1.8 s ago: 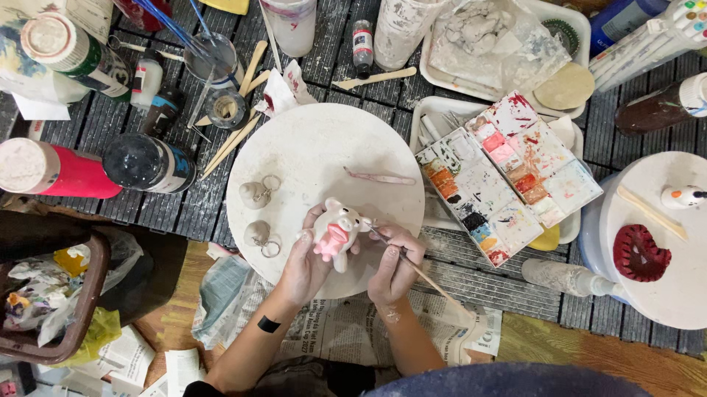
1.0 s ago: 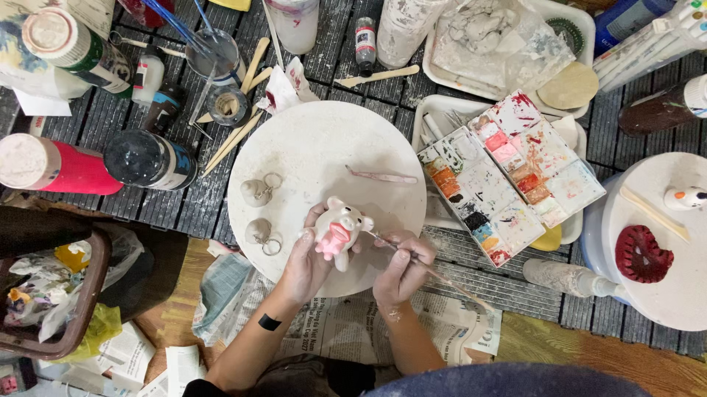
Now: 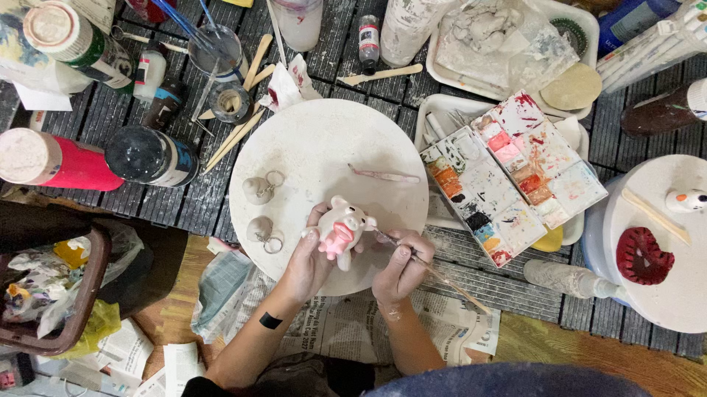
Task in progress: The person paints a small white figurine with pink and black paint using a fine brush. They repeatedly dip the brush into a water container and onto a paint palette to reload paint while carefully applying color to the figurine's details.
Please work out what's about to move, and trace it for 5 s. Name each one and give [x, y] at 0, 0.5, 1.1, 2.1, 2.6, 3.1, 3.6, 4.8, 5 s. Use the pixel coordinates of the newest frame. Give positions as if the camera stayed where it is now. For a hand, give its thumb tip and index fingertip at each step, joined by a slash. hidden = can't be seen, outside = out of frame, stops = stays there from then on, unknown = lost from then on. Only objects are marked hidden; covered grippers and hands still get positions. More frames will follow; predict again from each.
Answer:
fine wooden paintbrush: [431, 270] [432, 272] [434, 272] [435, 272] [601, 199] [583, 142] [589, 140] [439, 270] [434, 271]
right hand: [403, 246]/[403, 239] [402, 245]/[404, 237] [406, 249]/[407, 241] [408, 249]/[408, 240] [578, 168]/[562, 166] [556, 142]/[565, 141] [560, 138]/[566, 139] [405, 249]/[415, 241] [402, 248]/[411, 242]

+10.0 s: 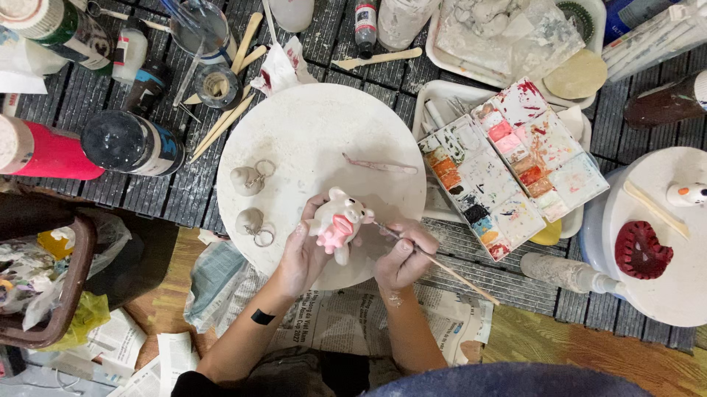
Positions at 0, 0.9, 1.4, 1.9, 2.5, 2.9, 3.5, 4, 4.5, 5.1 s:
white and pink animal figurine: [339, 221] [338, 219] [338, 220] [339, 220] [332, 230] [335, 228] [334, 225] [339, 228] [337, 229] [340, 236]
fine wooden paintbrush: [435, 262] [430, 266] [430, 262] [448, 274] [542, 270] [556, 259] [606, 212] [614, 156] [583, 127] [518, 191]
left hand: [301, 216]/[338, 195] [302, 217]/[337, 193] [300, 216]/[338, 194] [300, 217]/[336, 193] [290, 209]/[340, 203] [305, 221]/[335, 200] [296, 217]/[332, 197] [300, 218]/[340, 202] [300, 219]/[336, 202] [303, 220]/[344, 212]
right hand: [405, 241]/[408, 231] [399, 241]/[407, 234] [399, 239]/[405, 231] [426, 254]/[424, 243] [512, 244]/[518, 235] [534, 238]/[540, 231] [588, 191]/[601, 189] [592, 153]/[599, 153] [565, 132]/[577, 136] [546, 188]/[526, 178]

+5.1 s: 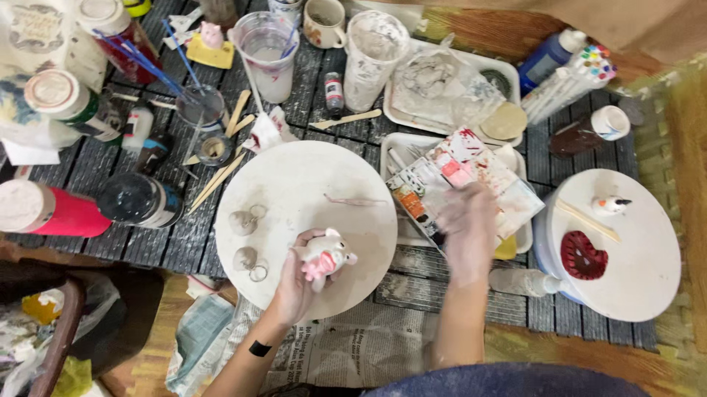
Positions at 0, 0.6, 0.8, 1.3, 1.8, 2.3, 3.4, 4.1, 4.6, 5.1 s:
fine wooden paintbrush: [464, 204] [422, 259] [422, 278] [412, 281] [412, 283] [413, 287] [413, 277] stops
left hand: [291, 244]/[326, 236] [307, 258]/[333, 242] [308, 259]/[333, 242] stops
right hand: [483, 198]/[468, 193] [386, 249]/[388, 247] [381, 260]/[389, 256] [370, 260]/[378, 256] stops

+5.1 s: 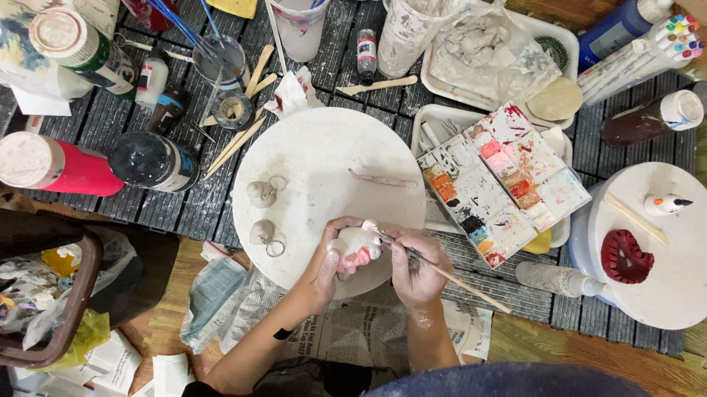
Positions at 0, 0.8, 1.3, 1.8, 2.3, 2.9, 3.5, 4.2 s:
fine wooden paintbrush: [443, 272] [443, 245] [433, 240] [431, 247] [431, 253] [427, 259] [428, 260] [438, 246]
left hand: [332, 246]/[358, 223] [325, 233]/[351, 214] stops
right hand: [394, 244]/[406, 239] [419, 235]/[419, 231] [400, 223]/[404, 227] [385, 227]/[396, 228] [383, 226]/[394, 228] [381, 227]/[391, 228] [382, 227]/[392, 228] [396, 228]/[405, 226]

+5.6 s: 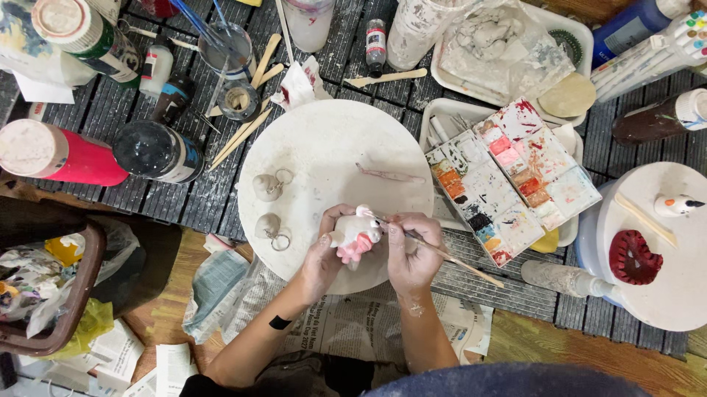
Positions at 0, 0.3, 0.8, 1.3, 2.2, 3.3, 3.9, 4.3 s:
white and pink animal figurine: [355, 234] [356, 233] [356, 232] [356, 233] [357, 233] [367, 246] stops
fine wooden paintbrush: [439, 253] [438, 253] [436, 255] [435, 252] [443, 252] [439, 185] [415, 175] [414, 176]
left hand: [328, 231]/[352, 208] [329, 230]/[353, 210] [328, 230]/[352, 210] [330, 230]/[354, 210] [330, 230]/[354, 210] [323, 240]/[371, 222] stops
right hand: [394, 224]/[403, 223] [395, 224]/[404, 223] [392, 225]/[402, 224] [391, 226]/[400, 222] [397, 226]/[406, 223] [401, 208]/[406, 208] [387, 213]/[399, 205] [387, 211]/[397, 203]

